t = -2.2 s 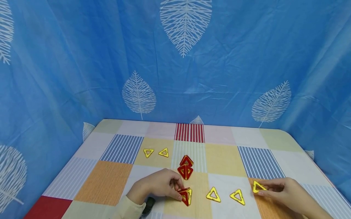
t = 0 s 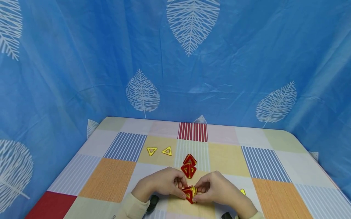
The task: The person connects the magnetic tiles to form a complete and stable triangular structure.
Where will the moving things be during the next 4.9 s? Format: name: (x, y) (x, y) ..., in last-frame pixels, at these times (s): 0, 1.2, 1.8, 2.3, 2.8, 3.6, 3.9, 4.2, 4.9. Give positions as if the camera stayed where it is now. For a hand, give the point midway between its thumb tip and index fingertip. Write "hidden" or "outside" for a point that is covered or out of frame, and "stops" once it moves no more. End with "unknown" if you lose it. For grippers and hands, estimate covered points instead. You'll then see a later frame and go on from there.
red magnetic tile pyramid: (188, 194) (189, 191) (199, 183) (208, 171) stops
yellow triangular magnetic tile: (151, 151) (151, 151) (151, 151) (151, 151) (151, 151) (151, 151) (151, 151) (152, 152) (181, 183)
left hand: (187, 195) (187, 192) (188, 191) (188, 190) (169, 169) (152, 152) (151, 153) (153, 154) (182, 186)
right hand: (194, 197) (191, 195) (200, 185) (209, 174) stops

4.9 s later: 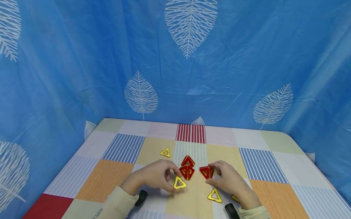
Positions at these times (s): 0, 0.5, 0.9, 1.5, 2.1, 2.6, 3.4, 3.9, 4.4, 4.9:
yellow triangular magnetic tile: (179, 184) (184, 197) (184, 197) (184, 197) (184, 197) (184, 197) (184, 197) (183, 196) stops
yellow triangular magnetic tile: (166, 153) (166, 153) (166, 153) (166, 153) (166, 153) (166, 152) (166, 152) (172, 163) (177, 188) (180, 189)
left hand: (180, 187) (185, 200) (184, 198) (175, 171) (169, 154) (167, 154) (167, 154) (173, 163) (177, 188) (180, 191)
right hand: (208, 175) (208, 175) (207, 174) (208, 173) (208, 168) (190, 186) (186, 201) (185, 198) stops

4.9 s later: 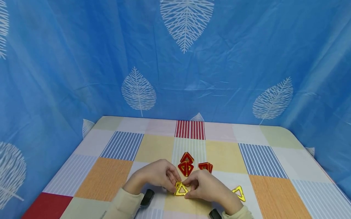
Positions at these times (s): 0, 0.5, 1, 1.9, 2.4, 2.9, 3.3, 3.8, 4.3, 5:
yellow triangular magnetic tile: (214, 193) (214, 193) (214, 193) (214, 192) (213, 191) (212, 188) (204, 186) (193, 187) (190, 186) (187, 184)
right hand: (184, 193) (186, 194) (208, 188) (218, 196) (217, 196) (215, 191) (205, 187) (195, 187) (191, 186) (185, 188)

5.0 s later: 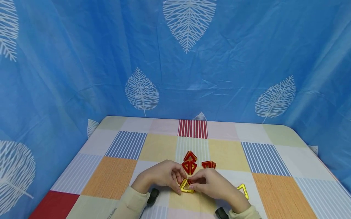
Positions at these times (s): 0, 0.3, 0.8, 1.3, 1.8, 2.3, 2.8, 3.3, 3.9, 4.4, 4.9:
yellow triangular magnetic tile: (183, 184) (183, 184) (183, 183) (184, 185) (185, 190) stops
yellow triangular magnetic tile: (242, 191) (242, 191) (242, 191) (242, 191) (242, 191) (242, 191) (242, 191) (242, 191) (243, 192) (231, 186) (214, 185)
right hand: (189, 186) (189, 186) (189, 189) (194, 188) (195, 187) (209, 184) (239, 183) (244, 188) (243, 190) (233, 185) (215, 184)

